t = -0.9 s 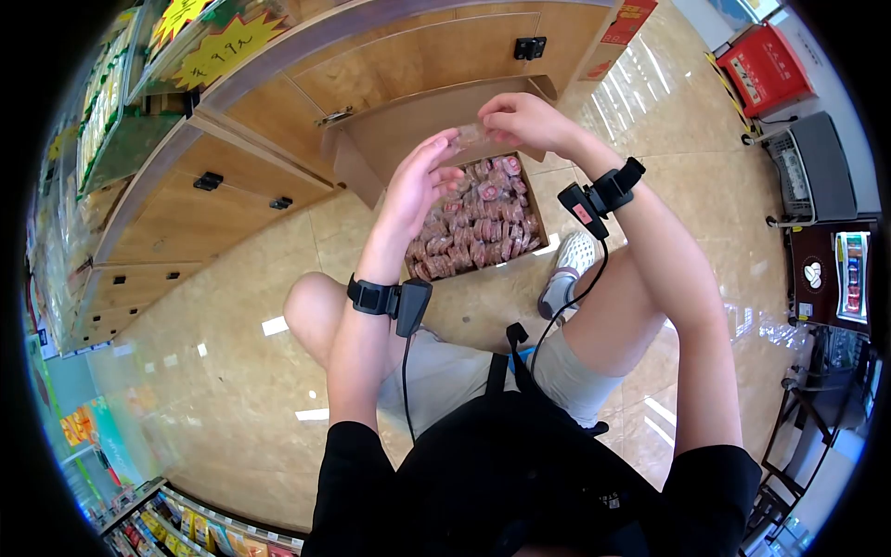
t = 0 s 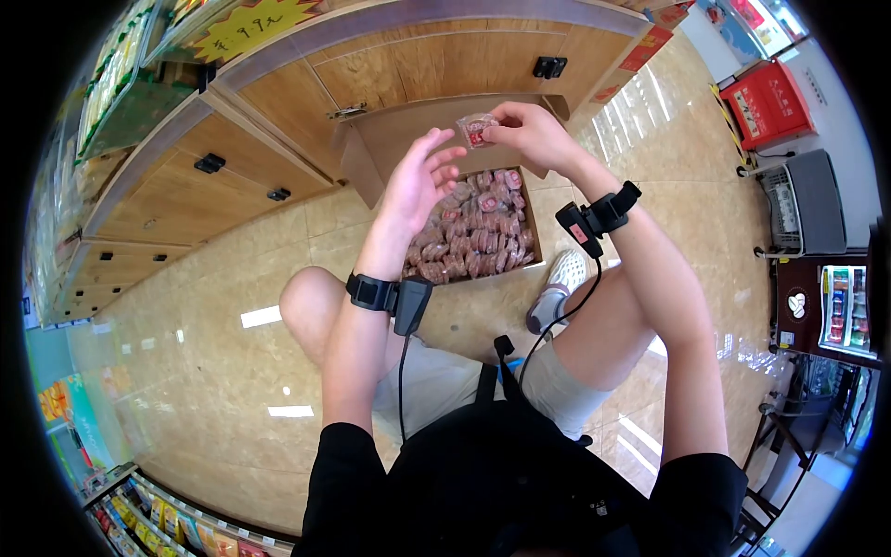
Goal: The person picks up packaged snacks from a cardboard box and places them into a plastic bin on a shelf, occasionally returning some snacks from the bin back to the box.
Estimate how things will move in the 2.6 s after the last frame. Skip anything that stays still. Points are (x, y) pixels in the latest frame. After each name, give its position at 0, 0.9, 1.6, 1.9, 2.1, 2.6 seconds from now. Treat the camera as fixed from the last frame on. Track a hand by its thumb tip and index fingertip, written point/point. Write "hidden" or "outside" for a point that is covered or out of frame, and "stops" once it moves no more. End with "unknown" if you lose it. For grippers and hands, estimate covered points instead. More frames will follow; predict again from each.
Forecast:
small snack in clear and red wrapper: (477, 131) (458, 128) (467, 105) (460, 33) outside outside
left hand: (432, 134)/(452, 135) (443, 136)/(451, 133) (387, 111)/(399, 109) (373, 107)/(387, 102) (369, 104)/(384, 100) (337, 107)/(352, 102)
right hand: (489, 133)/(491, 130) (475, 131)/(472, 125) (483, 105)/(477, 96) (482, 31)/(477, 25) outside outside

